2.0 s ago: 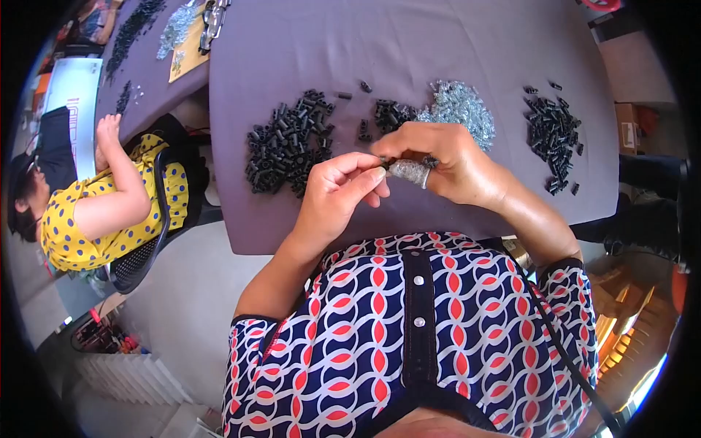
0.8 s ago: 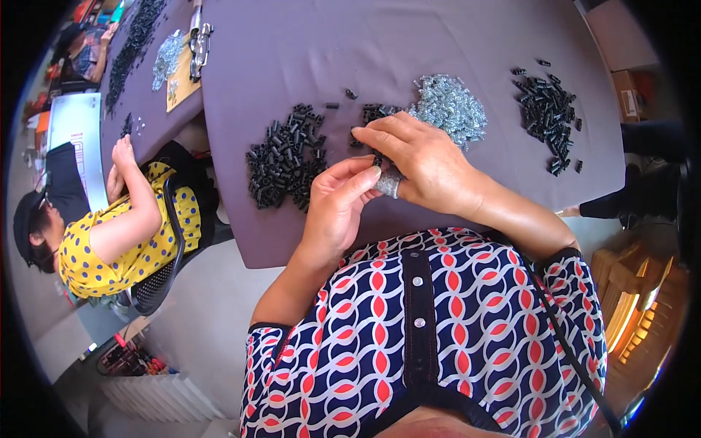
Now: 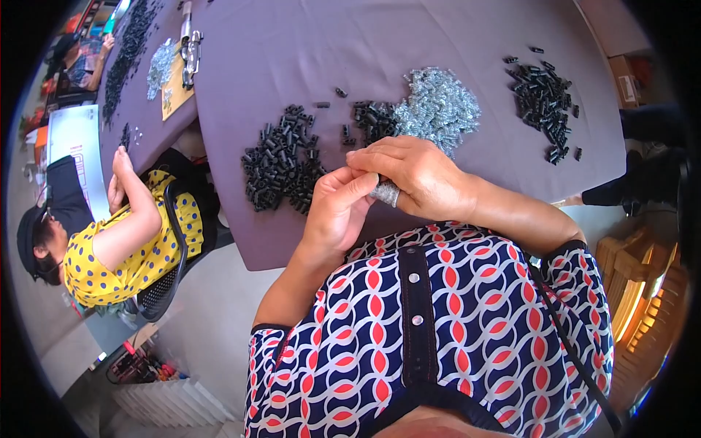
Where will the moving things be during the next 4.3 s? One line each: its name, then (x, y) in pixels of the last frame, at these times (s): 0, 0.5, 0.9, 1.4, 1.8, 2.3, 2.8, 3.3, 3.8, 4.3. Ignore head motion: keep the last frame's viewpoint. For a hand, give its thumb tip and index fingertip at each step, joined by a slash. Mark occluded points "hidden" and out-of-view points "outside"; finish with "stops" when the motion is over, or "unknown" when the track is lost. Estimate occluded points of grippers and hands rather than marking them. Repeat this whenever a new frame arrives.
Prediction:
small black plastic tube: (380, 177) (505, 105) hidden hidden hidden hidden hidden hidden hidden hidden
small black plastic tube: (341, 92) (341, 92) (337, 93) (307, 152) (316, 164) (307, 165) (303, 166) (320, 163) (352, 162) (363, 170)
left hand: (366, 176)/(380, 169) (330, 106)/(332, 89) (336, 95)/(336, 87) (304, 160)/(305, 146) (313, 171)/(314, 157) (305, 171)/(306, 159) (296, 172)/(302, 157) (316, 165)/(318, 153) (339, 159)/(343, 146) (359, 177)/(359, 165)
right hand: (377, 189)/(357, 158) (506, 113)/(502, 77) (502, 118)/(501, 83) (376, 186)/(362, 173) (408, 200)/(387, 185) (376, 171)/(361, 156) (328, 154)/(319, 148) (365, 156)/(354, 141) (373, 166)/(371, 158) (374, 174)/(371, 162)

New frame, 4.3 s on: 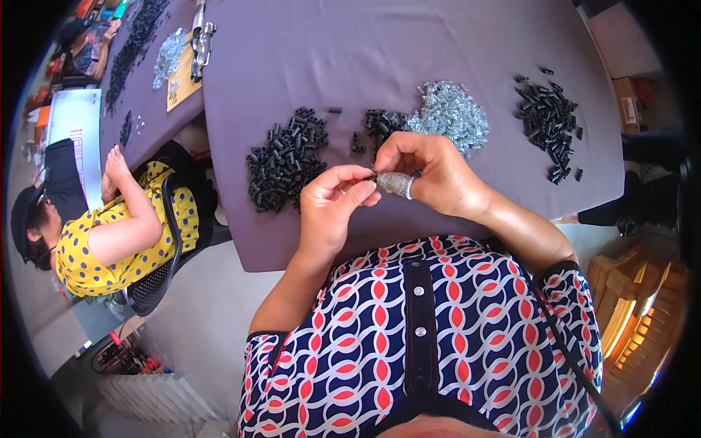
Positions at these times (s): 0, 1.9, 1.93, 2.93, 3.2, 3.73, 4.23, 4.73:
small black plastic tube: (371, 178) (370, 193) (370, 192) (361, 172) (343, 176) (326, 171) (330, 172) hidden
left hand: (367, 185)/(367, 173) (361, 194)/(368, 188) (361, 194)/(368, 188) (348, 179)/(360, 171) (333, 181)/(343, 172) (315, 177)/(324, 168) (317, 178)/(327, 170) unknown
right hand: (382, 183)/(381, 172) (399, 113)/(394, 114) (398, 113)/(392, 114) (391, 112)/(383, 108) (370, 96)/(361, 88) (373, 110)/(361, 103) (399, 140)/(389, 136) (380, 166)/(382, 162)

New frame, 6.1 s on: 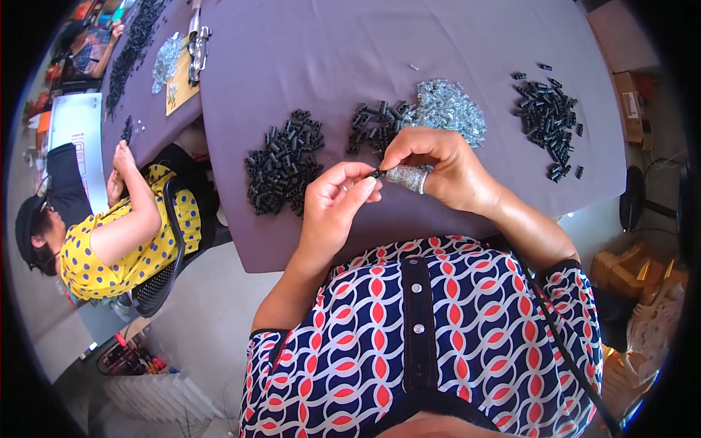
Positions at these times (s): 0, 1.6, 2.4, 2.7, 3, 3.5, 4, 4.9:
small black plastic tube: (375, 174) (383, 169) (389, 181) (395, 183) (394, 187) (513, 127) hidden hidden
tiny clear plastic piece: (413, 67) (413, 67) (413, 67) (413, 67) (413, 67) (413, 67) (408, 68) (373, 166)
left hand: (368, 181)/(372, 170) (367, 172)/(380, 161) (372, 176)/(390, 171) (379, 178)/(396, 174) (376, 180)/(398, 177) (390, 102)/(391, 87) (405, 64)/(401, 60) (364, 170)/(363, 166)
right hand: (400, 179)/(389, 168) (382, 188)/(366, 141) (380, 200)/(369, 159) (385, 202)/(369, 161) (385, 204)/(368, 162) (504, 133)/(508, 98) (482, 176)/(477, 154) (440, 186)/(420, 159)

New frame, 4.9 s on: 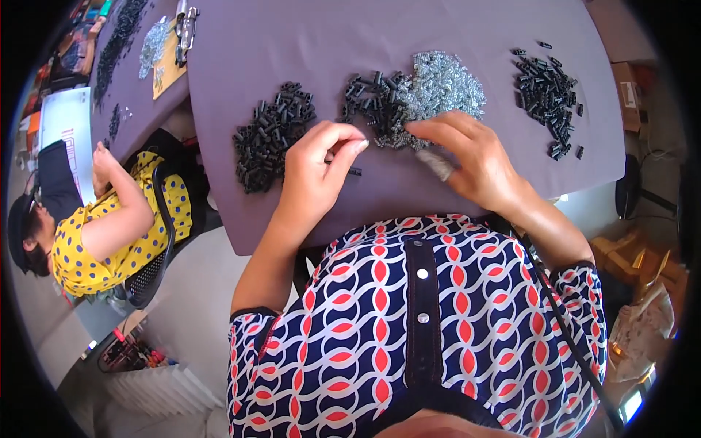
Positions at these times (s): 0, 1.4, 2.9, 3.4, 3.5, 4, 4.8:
small black plastic tube: (355, 171) (386, 162) (351, 161) (347, 162) (346, 162) (360, 159) (384, 154)
left hand: (358, 144)/(357, 139) (382, 173)/(379, 158) (342, 164)/(349, 158) unknown
right hand: (439, 161)/(417, 131) (401, 172)/(402, 157) (368, 134)/(366, 129) (398, 123)/(375, 112) (390, 131)/(372, 122) (389, 148)/(371, 132) (397, 163)/(390, 150)

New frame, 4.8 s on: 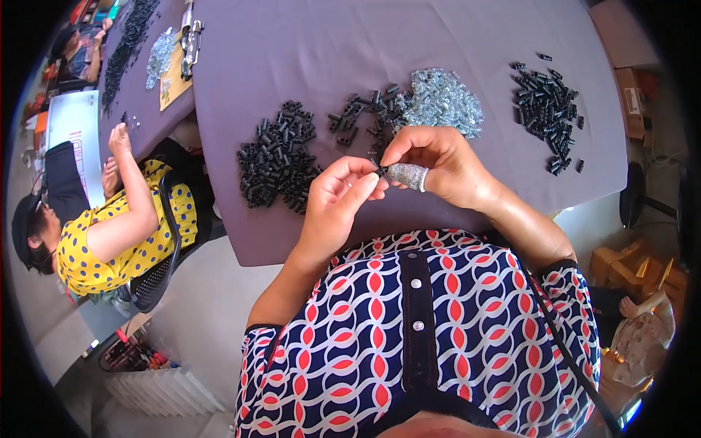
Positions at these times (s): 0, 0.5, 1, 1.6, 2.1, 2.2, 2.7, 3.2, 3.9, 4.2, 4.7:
small black plastic tube: (380, 172) (379, 173) (380, 174) (380, 168) (387, 162) (388, 163) (393, 182) (500, 108) hidden hidden hidden
left hand: (370, 177)/(375, 170) (371, 183)/(373, 171) (372, 182)/(374, 169) (374, 174)/(376, 164) (371, 167)/(379, 154) (373, 171)/(383, 158) (377, 177)/(393, 173) (332, 131)/(327, 112) (337, 146)/(340, 127) (335, 150)/(335, 136) (343, 159)/(345, 143)
right hand: (393, 181)/(385, 168) (394, 180)/(388, 171) (397, 181)/(390, 172) (396, 177)/(383, 166) (381, 179)/(366, 128) (382, 180)/(367, 135) (378, 196)/(365, 156) (489, 111)/(494, 73) (463, 179)/(448, 163) (465, 179)/(448, 161) (457, 180)/(445, 169)

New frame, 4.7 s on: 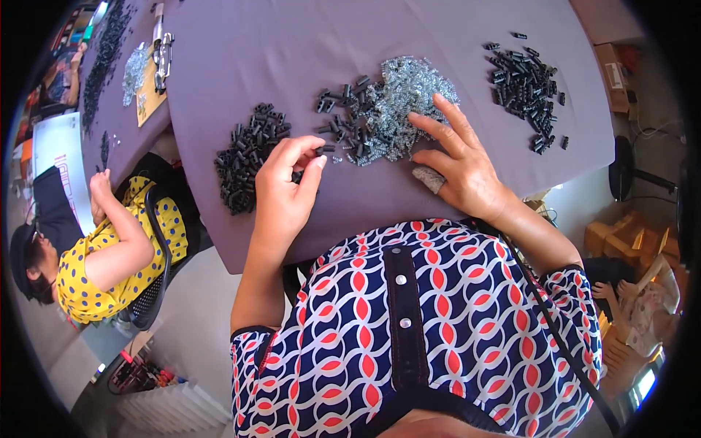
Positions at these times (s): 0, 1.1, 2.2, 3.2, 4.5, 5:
small black plastic tube: (320, 151) (334, 168) (346, 173) (364, 175) (348, 179) (324, 170)
left hand: (320, 159)/(319, 143) (336, 176)/(335, 159) (348, 184)/(349, 164) (347, 169)/(353, 163) (344, 187)/(345, 176) (311, 175)/(322, 170)
right hand: (439, 169)/(425, 158) (444, 194)/(427, 170) (450, 176)/(440, 167) (381, 182)/(371, 167) (368, 165)/(363, 151) (341, 122)/(342, 120)

